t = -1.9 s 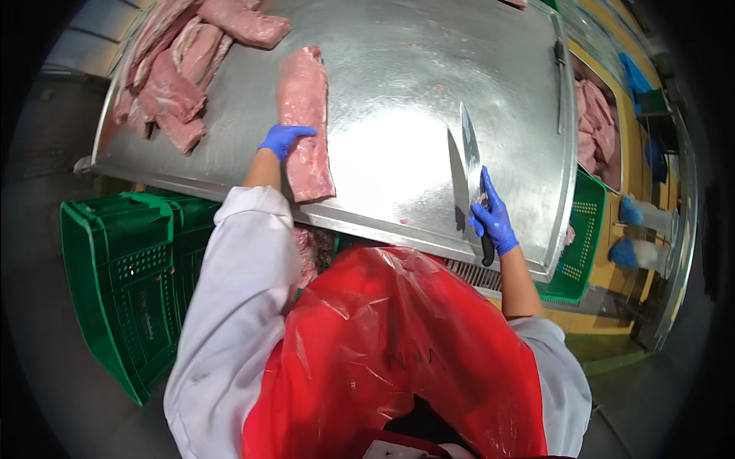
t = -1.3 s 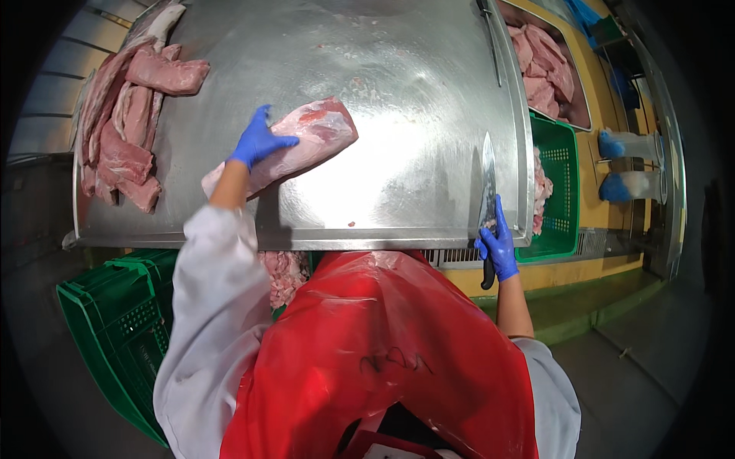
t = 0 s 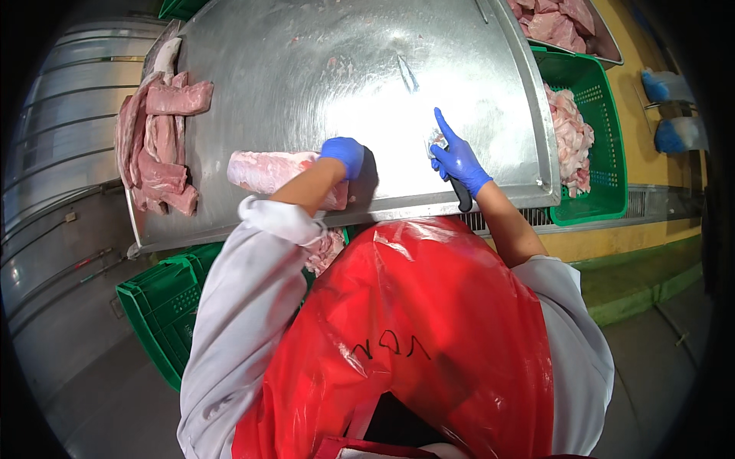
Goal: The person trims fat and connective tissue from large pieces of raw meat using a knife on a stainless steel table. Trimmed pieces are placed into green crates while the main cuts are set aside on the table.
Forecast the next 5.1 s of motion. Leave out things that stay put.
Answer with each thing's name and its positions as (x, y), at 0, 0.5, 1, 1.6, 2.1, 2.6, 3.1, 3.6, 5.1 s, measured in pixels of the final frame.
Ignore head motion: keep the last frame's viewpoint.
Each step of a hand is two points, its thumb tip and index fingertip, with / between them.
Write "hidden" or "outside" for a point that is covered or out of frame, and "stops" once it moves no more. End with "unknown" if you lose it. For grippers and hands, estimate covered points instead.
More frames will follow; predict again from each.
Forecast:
black-handled knife: (434, 135) (342, 149) (344, 171) (351, 165) (371, 162) (395, 132) (375, 135) (371, 127) (362, 158)
large raw pork loin: (287, 176) (286, 191) (272, 201) (271, 186) (268, 146) (280, 129) (312, 141) (315, 141) (304, 145)
small reddish meat trimming: hidden hidden (308, 169) (283, 139) (216, 210) hidden hidden hidden hidden
left hand: (352, 169)/(348, 162) (321, 177)/(313, 171) (310, 170)/(300, 171) (285, 132)/(279, 140) (211, 205)/(209, 206) (265, 155)/(251, 119) (301, 174)/(278, 135) (309, 174)/(282, 136) (299, 97)/(300, 105)
right hand: (432, 148)/(437, 110) (349, 163)/(334, 127) (364, 178)/(325, 157) (372, 167)/(332, 153) (402, 180)/(371, 151) (395, 147)/(396, 109) (372, 147)/(377, 110) (368, 145)/(376, 107) (360, 159)/(344, 123)

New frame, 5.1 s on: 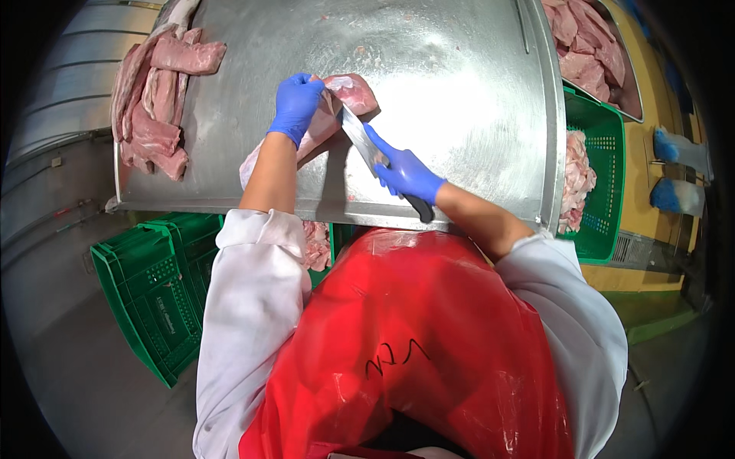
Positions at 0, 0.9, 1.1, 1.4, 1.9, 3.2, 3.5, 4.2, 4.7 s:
black-handled knife: (374, 156) (334, 135) (342, 164) (322, 158) (304, 160) (281, 193) (279, 203) (277, 224) (358, 139)
large raw pork loin: (312, 126) (316, 114) (316, 116) (308, 121) (300, 126) hidden hidden (275, 138) (288, 131)
long strip of fat and sinew: (323, 92) (301, 79) (283, 88) (266, 98) (231, 113) hidden hidden (157, 184) (685, 309)
left hand: (322, 77)/(321, 85) (291, 65)/(294, 69) (267, 64)/(272, 67) (244, 62)/(246, 63) (191, 67)/(191, 70) unknown
right hand: (372, 156)/(363, 116) (336, 144)/(328, 107) (345, 174)/(335, 136) (326, 162)/(317, 126) (314, 169)/(299, 139) (287, 200)/(272, 171) (291, 210)/(272, 183) (288, 229)/(259, 203) (353, 149)/(348, 108)

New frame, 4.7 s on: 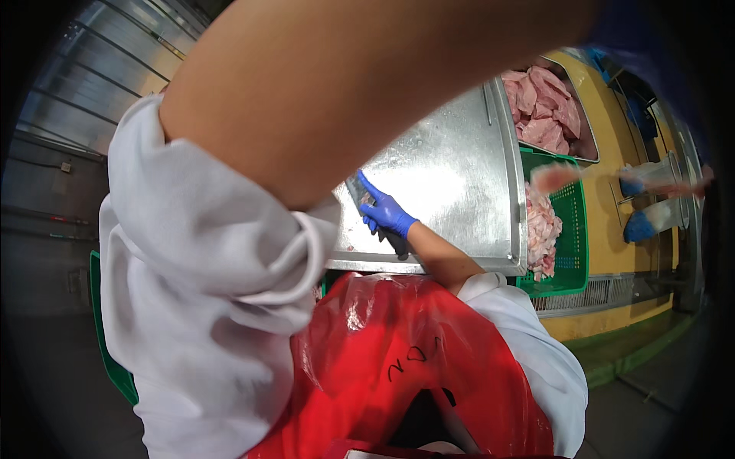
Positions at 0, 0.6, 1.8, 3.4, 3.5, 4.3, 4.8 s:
black-handled knife: (365, 201) (355, 140) (455, 177) (352, 185) (348, 186) (344, 235) (303, 218)
large raw pork loin: (309, 190) (317, 190) (371, 188) (338, 196) (336, 197) (338, 199) (324, 193)
long tapered strip of fat and sinew: hidden hidden hidden (345, 137) (342, 137) (307, 158) (280, 158)
left hand: (564, 155)/(581, 94) (305, 223)/(288, 194) (384, 157)/(372, 150) (341, 129)/(340, 133) (339, 128)/(338, 131) (306, 110)/(308, 115) (263, 93)/(263, 100)
right hand: (361, 208)/(361, 175) (356, 146)/(347, 126) (451, 186)/(464, 158) (355, 194)/(355, 170) (352, 196)/(350, 171) (342, 233)/(335, 203) (311, 227)/(303, 200)

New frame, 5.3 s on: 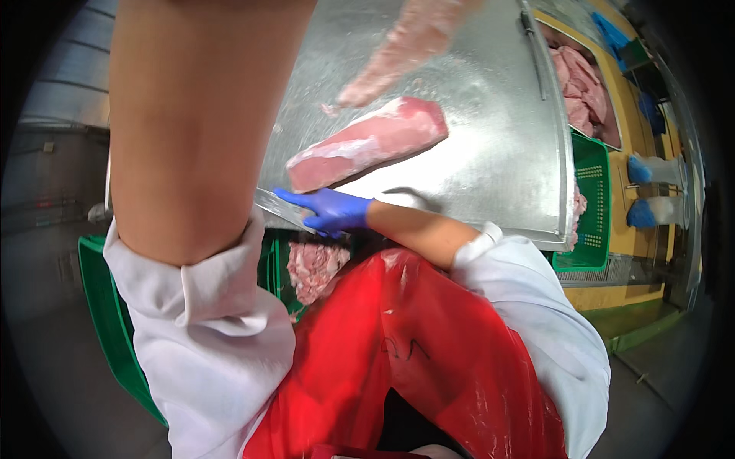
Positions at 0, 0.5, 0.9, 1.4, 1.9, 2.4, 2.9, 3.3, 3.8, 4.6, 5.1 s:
black-handled knife: (293, 213) (537, 220) (466, 174) (501, 194) (543, 141) (473, 129) (441, 138) (425, 143) (478, 136) (409, 176) (393, 199)
large raw pork loin: (367, 141) (367, 141) (367, 141) (367, 141) (367, 141) (396, 123) (397, 131) (396, 130) (397, 119) (391, 129) (384, 129)
long tapered strip of fat and sinew: (402, 48) (487, 160) (498, 158) (506, 160) hidden hidden hidden hidden hidden hidden hidden
short flap of meat trimming: hidden hidden hidden hidden hidden hidden hidden hidden hidden (367, 112) (346, 121)
right hand: (317, 219)/(286, 185) (539, 237)/(538, 202) (480, 192)/(469, 164) (512, 207)/(500, 179) (533, 145)/(546, 140) (477, 142)/(484, 114) (448, 152)/(437, 121) (433, 165)/(430, 133) (477, 155)/(483, 121) (412, 176)/(401, 144) (394, 194)/(380, 164)

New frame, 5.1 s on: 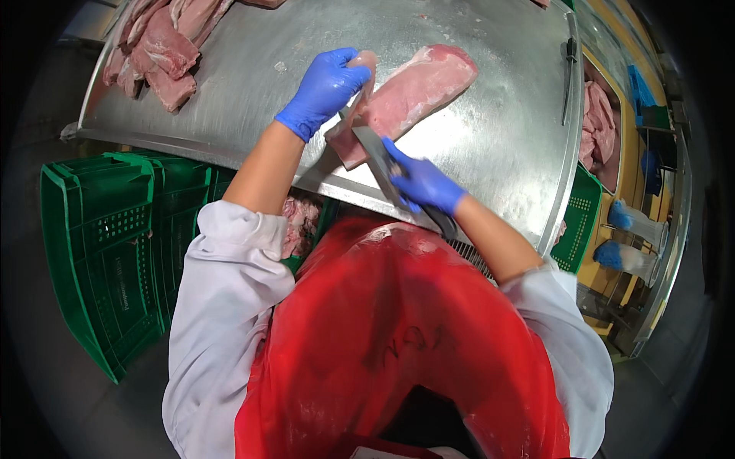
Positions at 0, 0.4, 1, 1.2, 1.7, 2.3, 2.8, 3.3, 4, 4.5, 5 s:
black-handled knife: (388, 174) (360, 173) (432, 65) (449, 86) (444, 108) (501, 144) (475, 117) (464, 107) (448, 97) (463, 141) (414, 135)
large raw pork loin: (402, 100) (402, 110) (385, 116) (394, 114) (392, 117) (395, 116) (395, 121) (390, 118) (397, 124) (389, 128) (362, 141)
short flap of meat trimming: (364, 80) (264, 165) hidden hidden hidden hidden hidden hidden hidden hidden hidden
left hand: (364, 72)/(363, 72) (230, 171)/(231, 140) (342, 179)/(326, 151) (358, 173)/(345, 150) (358, 177)/(346, 155) (406, 60)/(397, 68) (418, 73)/(409, 78) (405, 66)/(400, 73) (415, 70)/(408, 77) (413, 78)/(407, 86) (408, 104)/(398, 107)
right hand: (391, 170)/(383, 134) (371, 184)/(348, 149) (436, 66)/(430, 54) (446, 89)/(437, 71) (438, 108)/(434, 80) (494, 154)/(513, 126) (471, 128)/(489, 103) (461, 114)/(478, 89) (455, 116)/(443, 88) (466, 145)/(448, 105) (424, 151)/(411, 119)

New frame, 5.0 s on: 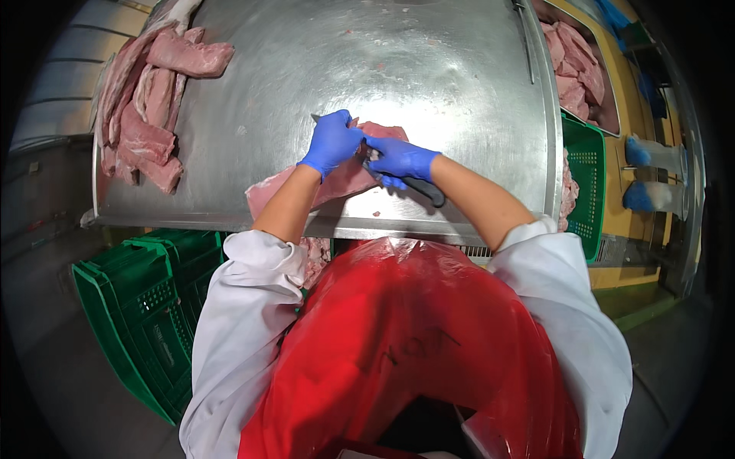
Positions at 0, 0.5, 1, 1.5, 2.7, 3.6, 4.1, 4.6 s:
black-handled knife: (371, 157) (360, 199) (305, 194) (317, 214) (360, 136) (376, 163) (388, 110) (394, 148)
large raw pork loin: (333, 174) (328, 179) (308, 184) (301, 185) (342, 153) (344, 154) (377, 116) (383, 107)
thin pink strip of trimming: (354, 123) (318, 132) (282, 141) (135, 186) hidden hidden hidden hidden
left hand: (355, 129)/(348, 135) (327, 112)/(321, 119) (290, 107)/(285, 117) (93, 196)/(103, 193) (317, 164)/(316, 168) (301, 212)/(294, 204) (381, 173)/(382, 173) (395, 157)/(399, 163)
right hand: (383, 170)/(365, 142) (354, 195)/(343, 162) (315, 202)/(304, 171) (320, 221)/(304, 190) (358, 142)/(353, 108) (381, 184)/(371, 145) (409, 131)/(384, 101) (415, 165)/(394, 129)

